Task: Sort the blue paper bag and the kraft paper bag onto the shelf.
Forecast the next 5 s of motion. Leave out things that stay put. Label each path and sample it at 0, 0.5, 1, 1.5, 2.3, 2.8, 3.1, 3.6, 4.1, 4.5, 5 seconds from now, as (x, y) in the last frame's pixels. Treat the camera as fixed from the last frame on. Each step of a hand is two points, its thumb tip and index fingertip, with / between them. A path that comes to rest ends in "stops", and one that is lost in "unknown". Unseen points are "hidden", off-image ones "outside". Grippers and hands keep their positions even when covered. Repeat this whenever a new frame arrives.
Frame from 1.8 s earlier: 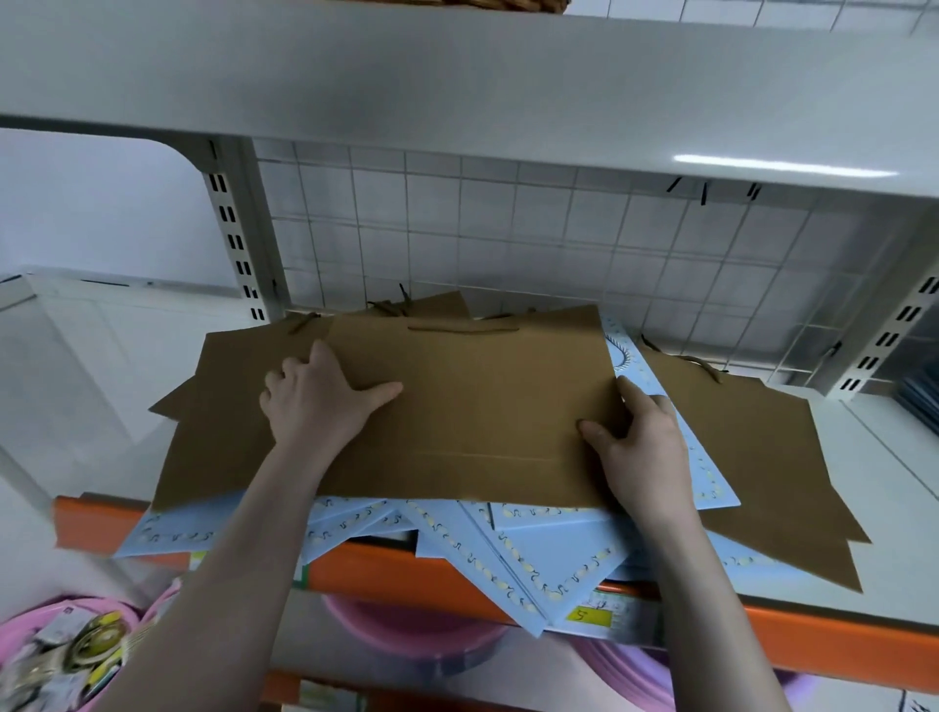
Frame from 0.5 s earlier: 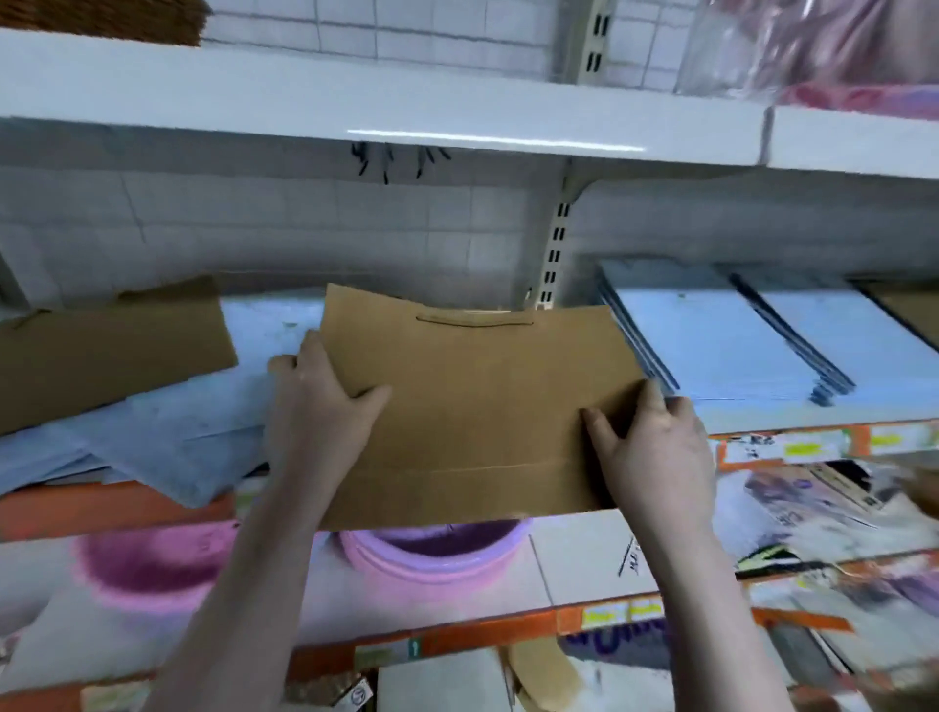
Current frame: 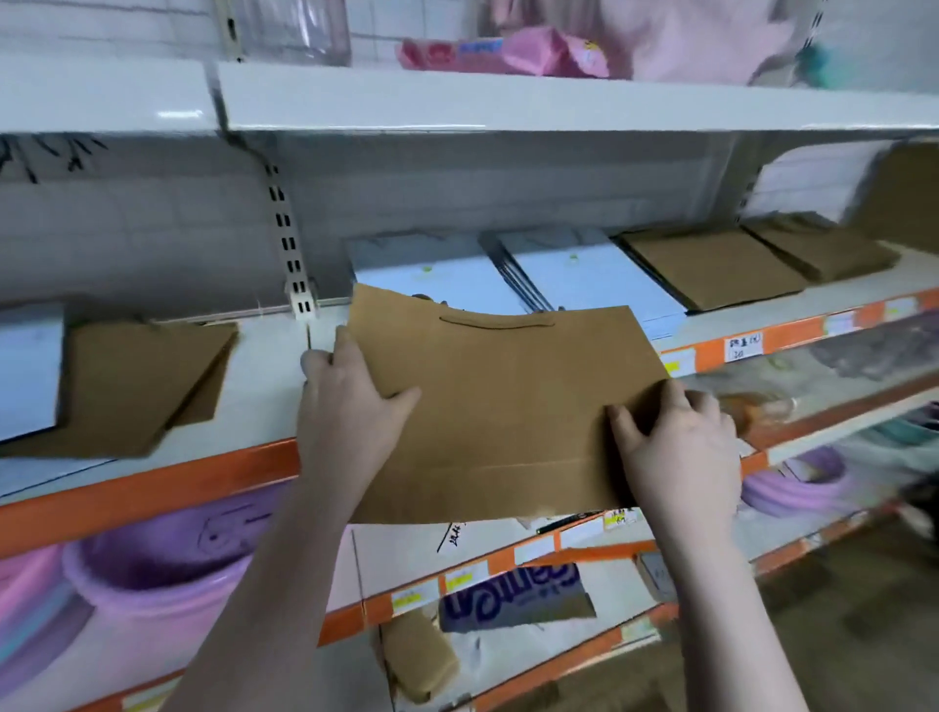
kraft paper bag with a long cord handle: (499, 414) (637, 340) (777, 324) (798, 286) (780, 263) (762, 268) (762, 269) (757, 259) (757, 259) (757, 259) hidden
left hand: (420, 383)/(344, 321) (619, 282)/(563, 248) (803, 271)/(748, 253) (824, 236)/(777, 218) (816, 234)/(786, 232) (792, 241)/(762, 237) (790, 242)/(760, 239) (814, 248)/(789, 235) (845, 274)/(824, 258) (892, 350)/(873, 343) (798, 459)/(781, 455)
right hand: (617, 405)/(665, 397) (756, 321)/(791, 318) (903, 292)/(917, 294) (903, 259)/(907, 257) (875, 228)/(874, 220) (857, 237)/(853, 230) (858, 239)/(854, 229) (861, 239)/(855, 227) (868, 259)/(849, 242) (879, 318)/(846, 293) (784, 364)/(747, 329)

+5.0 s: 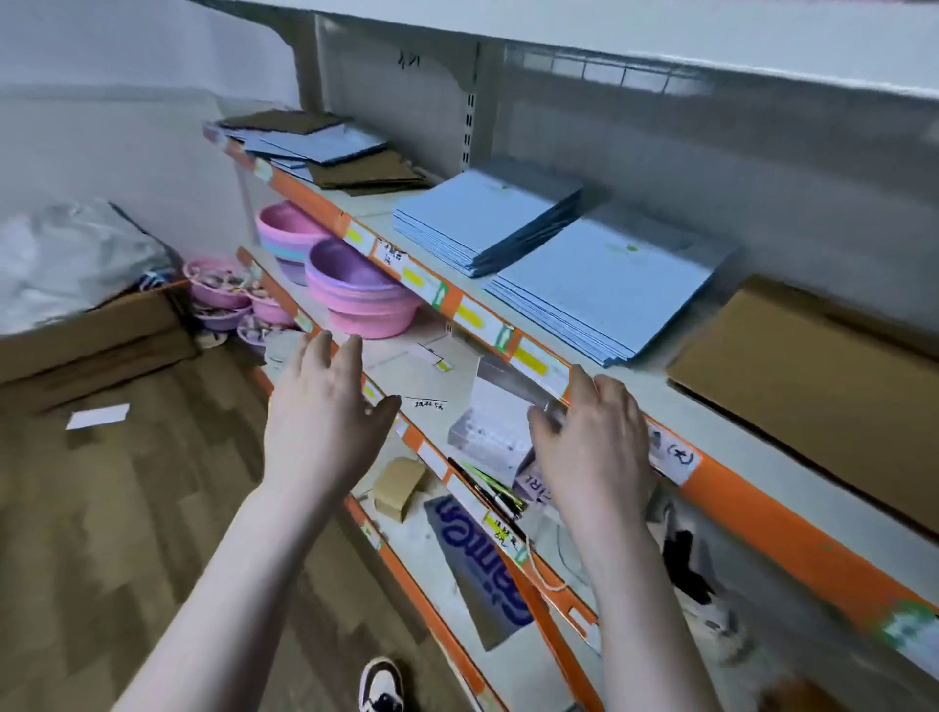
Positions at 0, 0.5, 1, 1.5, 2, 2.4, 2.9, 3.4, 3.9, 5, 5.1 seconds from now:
kraft paper bag with a tucked cord handle: (282, 120) (282, 120) (282, 120) (282, 120) (280, 118) (286, 126) (281, 118) (274, 124) (212, 127) (301, 280) (335, 296)
left hand: (387, 409)/(351, 354) (258, 243)/(233, 206) (181, 173)/(173, 149) (213, 137)/(211, 121) (252, 120)/(249, 120) (258, 122)/(248, 115) (245, 99)/(243, 91) (238, 109)/(233, 102) (169, 115)/(166, 103) (280, 244)/(294, 201) (308, 254)/(321, 208)
right hand: (539, 401)/(578, 360) (350, 235)/(375, 220) (255, 178)/(281, 172) (268, 141)/(291, 133) (289, 119)/(313, 123) (302, 124)/(328, 124) (307, 113)/(329, 107) (307, 123)/(331, 130) (236, 132)/(264, 130) (288, 323)/(338, 328) (329, 358)/(384, 371)

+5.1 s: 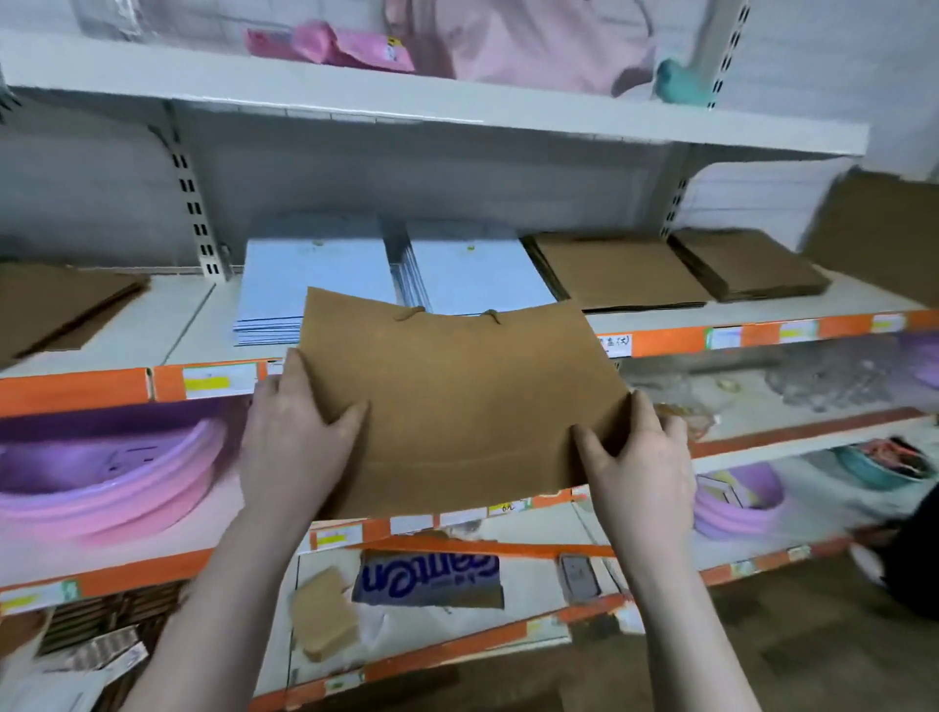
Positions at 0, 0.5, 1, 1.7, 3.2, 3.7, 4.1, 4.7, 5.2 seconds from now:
kraft paper bag with a tucked cord handle: (458, 407) (622, 306) (684, 282) (648, 299) (650, 266) (630, 266) (608, 268) stops
left hand: (360, 402)/(294, 353) (555, 293)/(512, 264) (625, 279)/(586, 263) (601, 301)/(567, 295) (619, 263)/(589, 252) (593, 265)/(571, 268) (568, 264)/(535, 262) (577, 263)/(543, 258) (590, 266)/(547, 251)
right hand: (580, 425)/(628, 392) (697, 332)/(729, 320) (734, 292)/(747, 273) (694, 290)/(693, 265) (700, 264)/(704, 249) (685, 270)/(688, 268) (671, 275)/(671, 264) (669, 302)/(682, 261) (675, 310)/(683, 261)

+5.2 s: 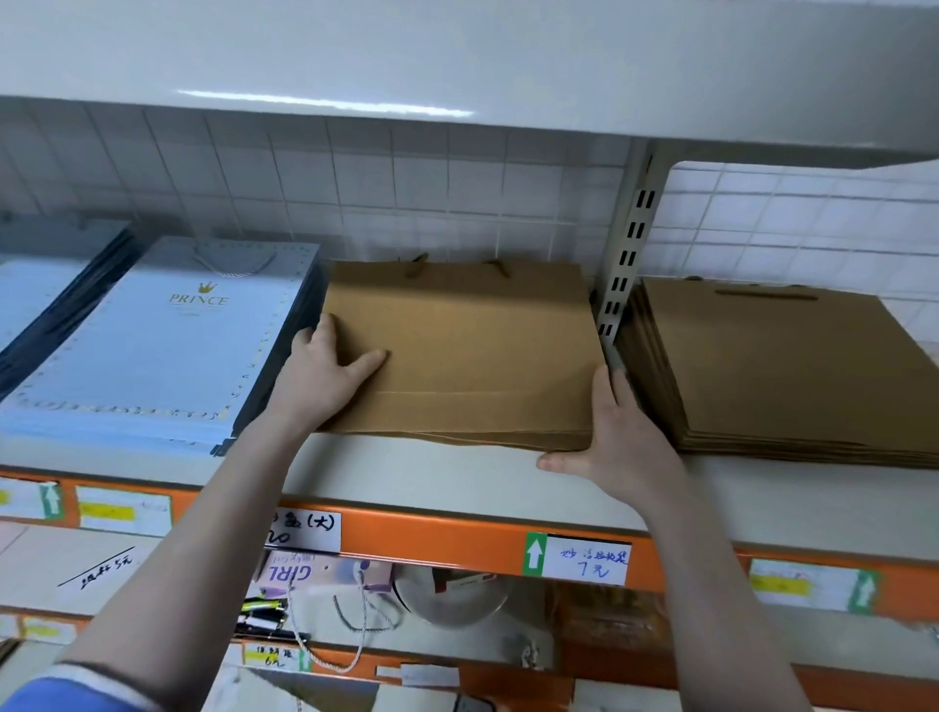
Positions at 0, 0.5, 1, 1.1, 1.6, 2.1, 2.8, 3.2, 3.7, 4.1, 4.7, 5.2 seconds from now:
left hand: (384, 344)/(328, 307) (413, 454)/(398, 357) (396, 428)/(386, 343) (402, 430)/(389, 346) (389, 437)/(401, 340) (425, 394)/(370, 379) outside outside outside outside outside outside
right hand: (530, 457)/(597, 355) (536, 447)/(583, 341) (537, 447)/(542, 341) (536, 443)/(543, 338) (538, 446)/(541, 343) (514, 406)/(541, 359) (176, 484)/(221, 426) outside outside outside outside outside

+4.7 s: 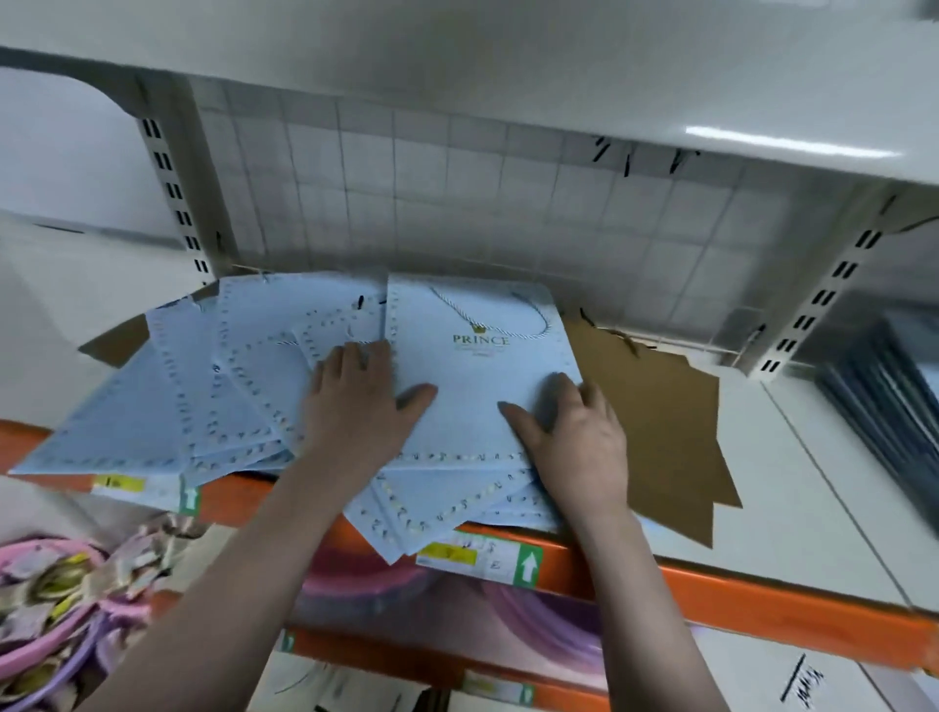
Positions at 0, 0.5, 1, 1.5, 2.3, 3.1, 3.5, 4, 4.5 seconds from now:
blue Prince paper bag with a long rope handle: (477, 374) (485, 370) (558, 401) (797, 584) outside outside outside outside outside
left hand: (430, 375)/(378, 332) (448, 346)/(395, 287) (530, 373)/(479, 339) (783, 561)/(699, 486) outside outside outside outside outside
right hand: (503, 400)/(555, 386) (534, 394)/(593, 356) (655, 417)/(679, 388) outside outside outside outside outside outside

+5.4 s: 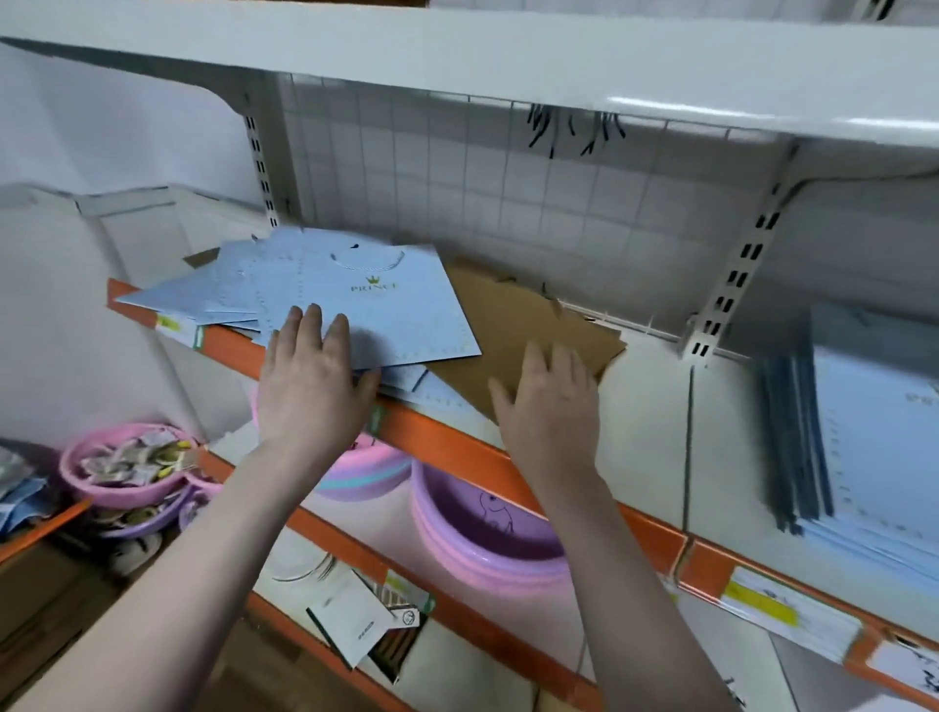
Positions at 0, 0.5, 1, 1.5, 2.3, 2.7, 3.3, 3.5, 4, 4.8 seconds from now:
blue Prince paper bag with a short rope handle: (370, 305) (376, 334) (397, 332) (482, 408) (887, 472) (846, 434) (845, 427) (852, 429) (852, 399) (852, 399)
left hand: (362, 371)/(330, 319) (355, 292)/(309, 282) (353, 285)/(314, 269) (417, 359)/(386, 351) (920, 424)/(874, 407) (893, 404)/(840, 377) (890, 393)/(831, 363) (896, 396)/(838, 359) (826, 395)/(774, 335) (336, 310)/(304, 274)
right hand: (494, 394)/(533, 364) (413, 313)/(450, 304) (428, 316)/(473, 307) (527, 435)/(572, 438) outside outside outside outside outside (446, 336)/(483, 323)

